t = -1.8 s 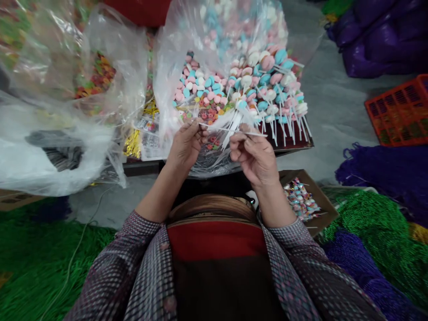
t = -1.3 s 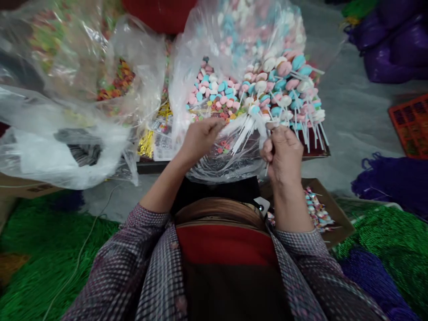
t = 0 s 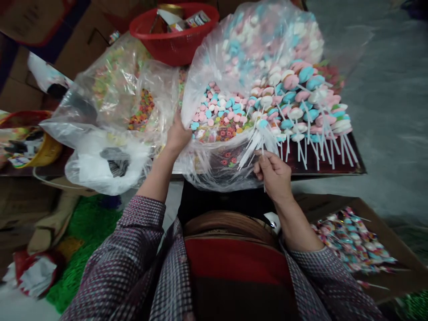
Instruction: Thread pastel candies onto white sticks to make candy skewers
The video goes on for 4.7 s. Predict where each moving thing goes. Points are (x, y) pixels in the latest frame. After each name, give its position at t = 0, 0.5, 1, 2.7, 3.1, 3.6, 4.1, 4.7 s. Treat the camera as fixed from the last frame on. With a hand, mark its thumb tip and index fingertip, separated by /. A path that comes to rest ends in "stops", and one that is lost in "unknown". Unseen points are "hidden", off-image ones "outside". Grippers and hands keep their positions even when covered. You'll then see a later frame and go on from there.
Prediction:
white stick: (263, 168) (263, 160) (262, 159) (244, 144) (246, 140) (245, 149) (245, 149) (231, 165)
clear plastic bag of pastel candies: hidden (247, 88) (241, 94) (222, 109) stops
white round candy: hidden hidden hidden hidden (228, 138) (227, 149) (215, 148) (221, 145)
right hand: (259, 155)/(252, 154) (261, 156)/(251, 157) (260, 156)/(250, 157) (240, 143)/(239, 154) (228, 143)/(229, 144) (225, 152)/(229, 151) (234, 151)/(229, 143) (224, 169)/(227, 181)

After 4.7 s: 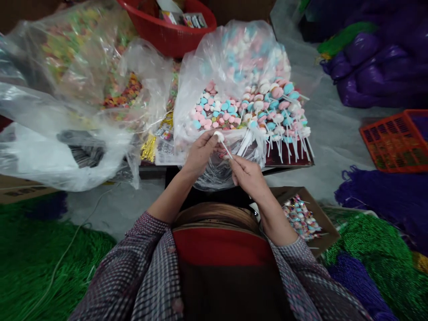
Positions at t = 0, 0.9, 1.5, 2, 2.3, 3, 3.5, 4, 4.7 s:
white stick: (229, 154) (234, 160) (235, 159) (234, 132) (233, 135) (241, 137) (233, 140) (234, 141) (252, 138)
white round candy: (219, 136) (225, 143) (226, 143) (230, 134) (233, 129) (241, 133) (235, 144) (236, 144) (251, 136)
red gummy ring: hidden hidden hidden hidden hidden (221, 130) (221, 119) (223, 124) (250, 129)
left hand: (219, 135)/(220, 135) (222, 147)/(227, 137) (223, 145)/(228, 136) (215, 131)/(216, 126) (216, 144)/(214, 150) (220, 132)/(221, 131) (221, 116)/(225, 119) (225, 121)/(228, 125) unknown
right hand: (225, 157)/(223, 170) (228, 159)/(221, 166) (230, 155)/(231, 168) (246, 127)/(236, 136) (229, 127)/(226, 138) (234, 133)/(230, 141) (233, 146)/(233, 161) (233, 147)/(232, 160) (248, 136)/(243, 147)

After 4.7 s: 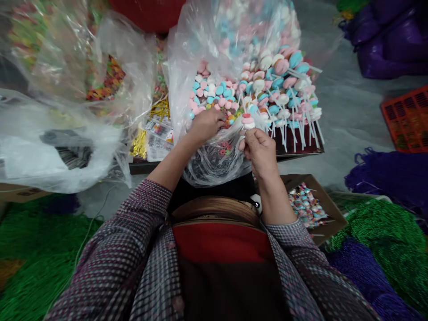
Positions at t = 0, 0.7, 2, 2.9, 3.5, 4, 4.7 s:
white stick: (249, 126) (232, 135) (240, 120) (237, 119) (228, 144) (228, 147) (228, 148)
white round candy: (249, 124) (234, 138) (239, 117) (236, 114) (228, 144) (229, 147) (230, 148)
red gummy ring: (247, 116) (230, 132) (237, 110) (236, 107) (223, 136) (223, 140) (223, 141)
pink round candy: hidden hidden (208, 102) (222, 123) (212, 115) (213, 119) (215, 122)
right hand: (245, 124)/(241, 137) (230, 142)/(233, 156) (230, 119)/(231, 133) (222, 115)/(224, 125) (225, 150)/(222, 160) stops

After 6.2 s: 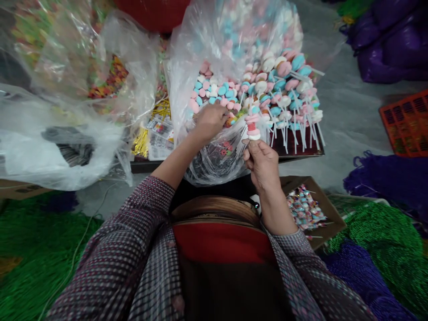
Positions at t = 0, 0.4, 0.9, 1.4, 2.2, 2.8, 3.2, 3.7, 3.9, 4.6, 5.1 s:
white stick: (253, 136) (252, 137) (244, 141) (238, 141) (238, 142) (237, 142) (238, 142) (233, 146) stops
white round candy: (253, 136) (252, 137) (245, 142) (238, 142) (239, 142) (239, 143) (239, 143) (235, 148) stops
red gummy ring: (252, 128) (250, 128) (241, 135) (235, 135) (235, 136) (234, 138) (235, 137) (230, 142) (229, 142) stops
pink round candy: (251, 119) (249, 121) (239, 129) (232, 129) (232, 129) (230, 132) (232, 131) (227, 137) (227, 137) stops
red gummy ring: hidden hidden (224, 108) (226, 115) (226, 117) (226, 126) (218, 124) (215, 127) stops
left hand: (225, 117)/(226, 120) (223, 119)/(230, 118) (224, 110)/(222, 114) (223, 111)/(223, 113) (223, 111)/(228, 119) (226, 111)/(227, 115) (209, 105)/(219, 102) (199, 100)/(218, 98) (200, 100)/(220, 100) stops
right hand: (249, 137)/(243, 144) (248, 138)/(240, 146) (240, 143)/(236, 155) (235, 144)/(239, 162) (235, 145)/(237, 158) (236, 147)/(233, 157) (236, 147)/(232, 156) (232, 151)/(230, 161) (231, 150)/(231, 161) (230, 153)/(229, 164) (232, 154)/(229, 164)

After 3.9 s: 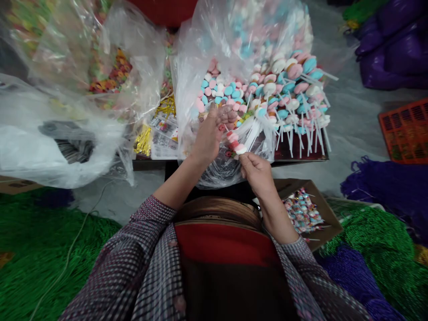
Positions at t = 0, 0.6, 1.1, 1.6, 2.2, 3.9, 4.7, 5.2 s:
white stick: (239, 148) (238, 151) (238, 151) (237, 151) (247, 147) (235, 105) (247, 127) (248, 128)
white round candy: (240, 150) (239, 152) (239, 152) (238, 151) (247, 147) (235, 102) (247, 124) (248, 123)
red gummy ring: (235, 144) (235, 147) (235, 147) (234, 146) (245, 141) (232, 93) (245, 116) (247, 115)
pink round candy: (233, 138) (231, 141) (231, 141) (231, 141) (244, 135) (230, 83) (244, 110) (247, 107)
red gummy ring: (221, 128) (220, 127) (220, 128) hidden hidden hidden (243, 105) (246, 99)
left hand: (208, 99)/(228, 100) (207, 97)/(230, 102) (208, 100)/(228, 101) (226, 107)/(236, 110) (242, 115)/(255, 122) (232, 108)/(226, 108) (232, 135)/(230, 124) (231, 133)/(231, 125)
right hand: (237, 152)/(236, 163) (236, 156)/(233, 166) (238, 156)/(234, 166) (236, 155)/(233, 165) (244, 149)/(242, 159) (221, 110)/(234, 125) (235, 127)/(241, 140) (235, 126)/(242, 138)

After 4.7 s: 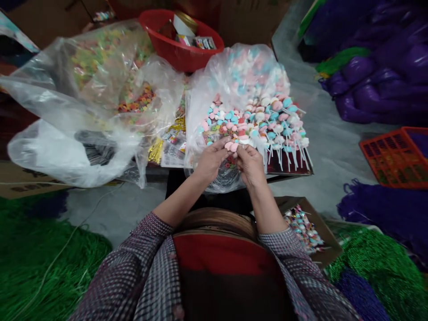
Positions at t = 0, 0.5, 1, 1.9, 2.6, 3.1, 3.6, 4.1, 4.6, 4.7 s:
white stick: (244, 143) (245, 143) (246, 156) (241, 165) (240, 164) (238, 163) (236, 162) stops
white round candy: (244, 140) (245, 140) (246, 154) (242, 165) (241, 165) (238, 163) (236, 162) stops
red gummy ring: (242, 134) (244, 133) (243, 148) (238, 159) (236, 159) (235, 158) (233, 158) stops
pink round candy: (241, 129) (244, 128) (242, 142) (235, 154) (233, 154) (232, 153) (231, 153) (230, 150) stops
red gummy ring: (241, 126) (243, 122) (239, 136) (232, 149) (229, 149) (229, 149) (230, 149) (229, 145) (228, 144) (225, 146)
pink round candy: (231, 146) (233, 147) (224, 143) (227, 140) (223, 143) (224, 141) (225, 140) (226, 140) (227, 139) (223, 141)
left hand: (232, 148)/(231, 140) (231, 147)/(232, 141) (226, 142)/(224, 137) (225, 143)/(231, 140) (219, 140)/(220, 133) (221, 140)/(226, 134) (223, 146)/(230, 140) (219, 135)/(226, 136) (224, 133)/(226, 140) (223, 133)/(224, 138)
right hand: (235, 142)/(239, 153) (235, 142)/(240, 152) (243, 158)/(237, 166) (240, 168)/(234, 179) (241, 170)/(242, 184) (240, 170)/(242, 183) (236, 167)/(235, 180) (234, 166)/(235, 179) (234, 163)/(231, 169) (235, 164)/(234, 167)

